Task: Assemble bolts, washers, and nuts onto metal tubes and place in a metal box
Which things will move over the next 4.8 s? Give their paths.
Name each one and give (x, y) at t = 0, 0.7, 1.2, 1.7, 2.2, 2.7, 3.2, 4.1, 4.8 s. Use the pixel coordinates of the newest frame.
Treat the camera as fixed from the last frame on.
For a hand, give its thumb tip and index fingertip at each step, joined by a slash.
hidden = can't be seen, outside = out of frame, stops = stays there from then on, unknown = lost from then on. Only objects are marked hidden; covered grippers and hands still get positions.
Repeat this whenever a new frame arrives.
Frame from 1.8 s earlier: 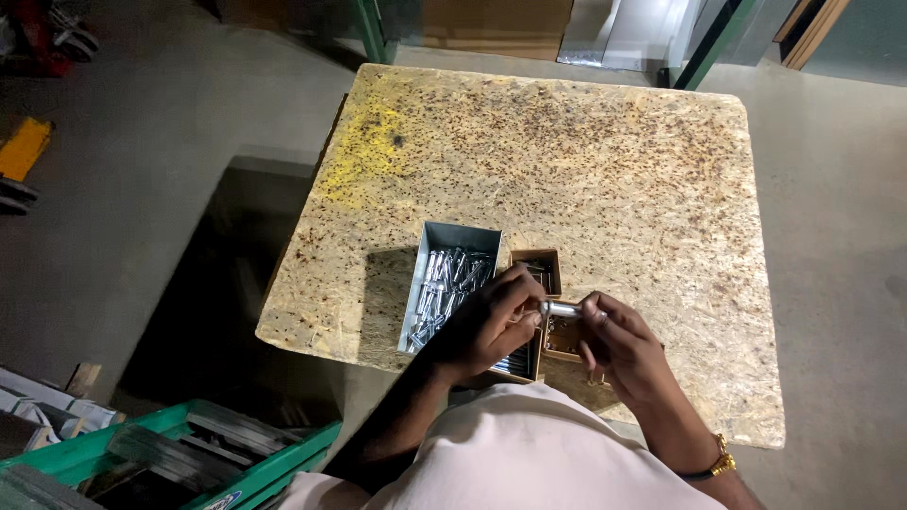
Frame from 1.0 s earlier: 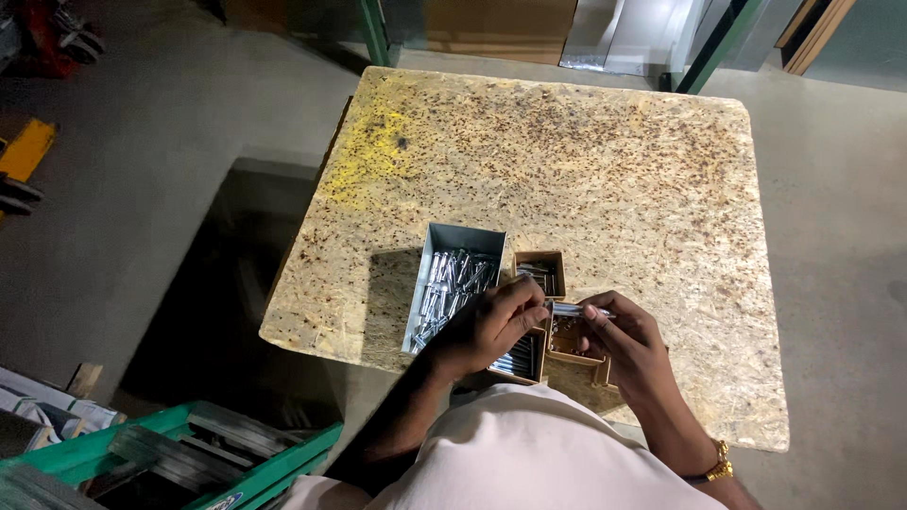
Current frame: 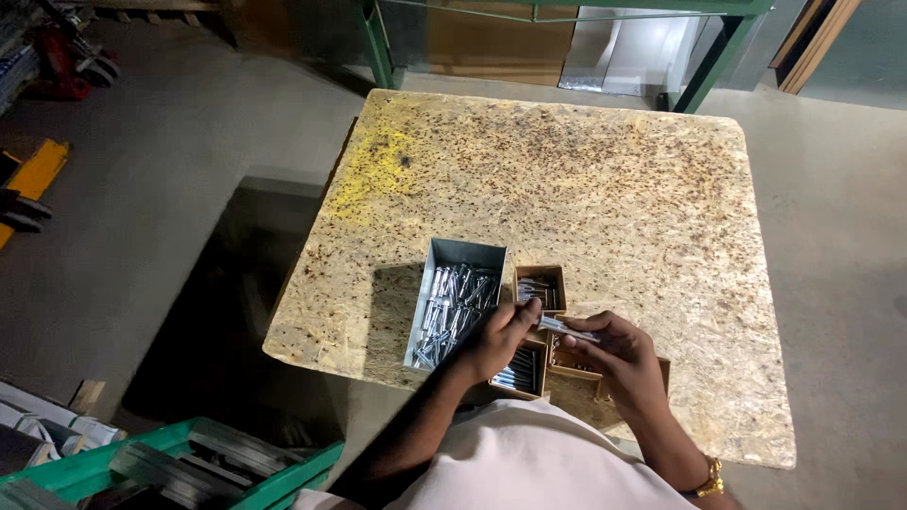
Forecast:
metal tube with bolt, washer and nut: (564, 329) (564, 348) (507, 314) hidden hidden hidden hidden hidden hidden
silver bolt: hidden hidden hidden hidden hidden hidden hidden (515, 311) (538, 294)
short silver metal tube: hidden hidden hidden hidden hidden hidden hidden (555, 272) (579, 294)
left hand: (534, 303)/(533, 337) (547, 336)/(544, 329) (506, 301)/(496, 285) (476, 337)/(475, 334) (514, 364)/(517, 358) (521, 355)/(512, 370) (532, 356)/(524, 367) (510, 322)/(506, 316) (531, 308)/(521, 301)
right hand: (563, 343)/(571, 331) (573, 334)/(602, 377) (518, 332)/(510, 333) (605, 356)/(612, 358) (600, 352)/(597, 337) (552, 286)/(541, 276) (534, 286)/(528, 278) (551, 260)/(559, 250) (572, 306)/(580, 286)

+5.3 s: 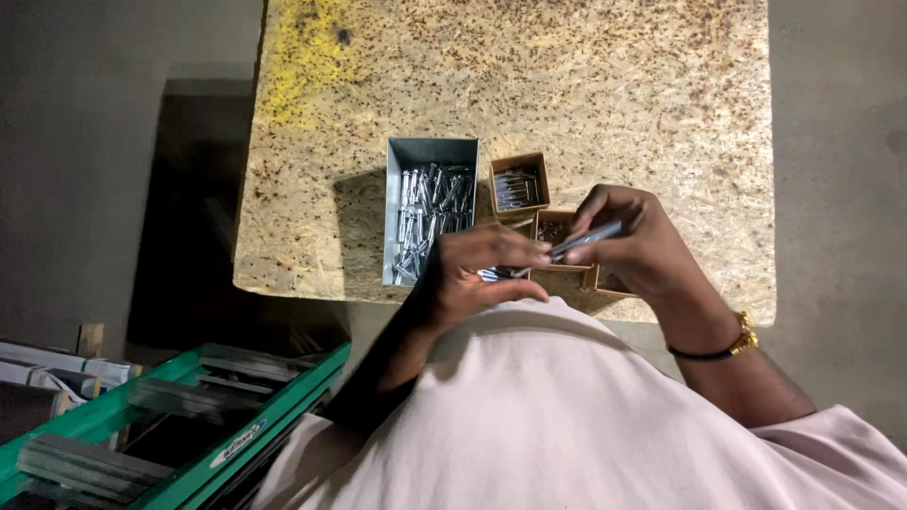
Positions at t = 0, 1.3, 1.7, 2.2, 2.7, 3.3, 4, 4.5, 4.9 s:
short silver metal tube: (592, 235) (724, 310) (713, 297) (669, 265) (639, 320) (689, 339) (733, 326) (649, 295) (617, 272)
flat metal washer: hidden hidden (657, 260) (672, 241) (640, 309) (692, 335) (733, 315) (650, 292) (635, 275)
small hex nut: hidden hidden hidden hidden hidden hidden hidden (610, 244) (549, 258)
left hand: (548, 294)/(548, 267) (609, 273)/(607, 278) (658, 266)/(652, 262) (668, 269)/(674, 242) (615, 296)/(640, 303) (609, 252)/(614, 249) (563, 232)/(567, 228) (619, 257)/(613, 243) (553, 268)/(552, 255)
right hand: (564, 262)/(577, 234) (734, 313)/(725, 298) (723, 298)/(712, 284) (682, 263)/(666, 241) (653, 305)/(647, 300) (697, 347)/(698, 329) (745, 322)/(732, 306) (659, 294)/(652, 278) (570, 259)/(565, 251)

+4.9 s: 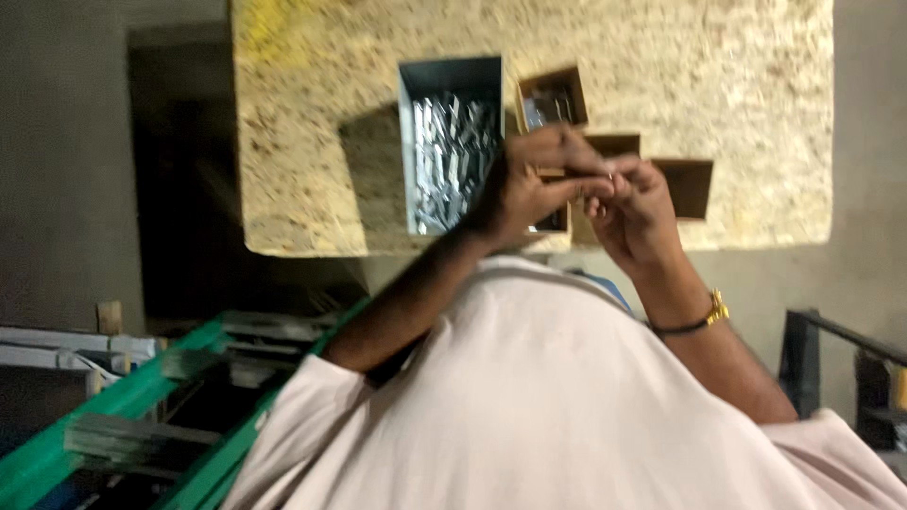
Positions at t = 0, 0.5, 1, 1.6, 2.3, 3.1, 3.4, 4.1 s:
short silver metal tube: (670, 190) (620, 148) (662, 144) (675, 159) (663, 178) (661, 165) (655, 168) (668, 172)
flat metal washer: (687, 192) (667, 165) (643, 133) (644, 149) (640, 170) (642, 160) (635, 164) (652, 168)
small hex nut: (611, 176) (606, 134) (642, 126) (652, 143) (650, 169) (652, 157) (661, 163) (679, 171)
left hand: (616, 187)/(615, 172) (601, 143)/(595, 126) (634, 121)/(624, 118) (657, 151)/(649, 132) (658, 188)/(645, 163) (655, 173)/(650, 146) (656, 178)/(660, 159) (668, 182)/(676, 169)
right hand: (617, 180)/(609, 172) (638, 135)/(631, 139) (651, 132)/(670, 149) (652, 157)/(672, 173) (662, 173)/(678, 185) (668, 152)/(681, 163) (664, 157)/(670, 170) (681, 156)/(671, 176)

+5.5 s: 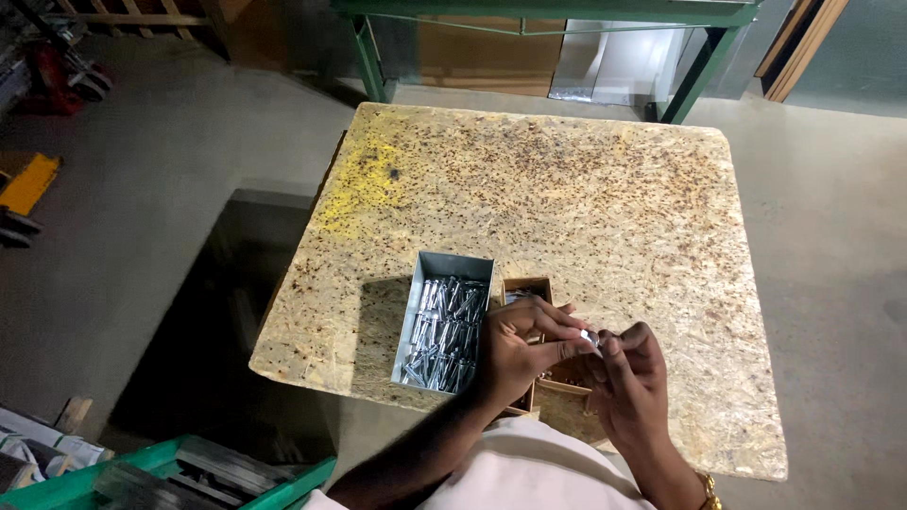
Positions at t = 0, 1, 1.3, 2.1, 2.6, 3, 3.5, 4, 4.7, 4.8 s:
short silver metal tube: (597, 346) (600, 338) (596, 335) (540, 351) (502, 352) (479, 357) (458, 312) hidden hidden hidden
left hand: (593, 347)/(579, 337) (581, 329)/(584, 297) (590, 343)/(583, 316) (532, 352)/(535, 335) (481, 351)/(486, 354) (467, 356)/(468, 354) (462, 302)/(465, 302) (492, 291)/(491, 290) (528, 311)/(526, 304) (530, 310)/(528, 302)
right hand: (609, 345)/(619, 359) (618, 333)/(620, 345) (612, 329)/(619, 343) (545, 333)/(547, 346) (514, 338)/(516, 345) (488, 348)/(496, 365) (536, 336)/(558, 326) (632, 414)/(625, 395) (620, 393)/(614, 403) (623, 395)/(616, 404)

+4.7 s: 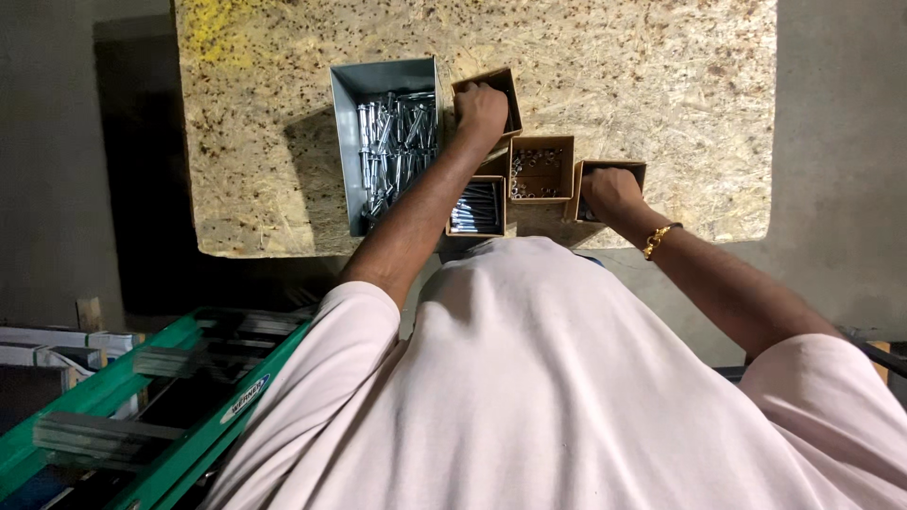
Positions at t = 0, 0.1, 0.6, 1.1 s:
left hand: (493, 119)/(490, 110) (495, 118)/(491, 106) (507, 157)/(491, 146) (491, 198)/(487, 208)

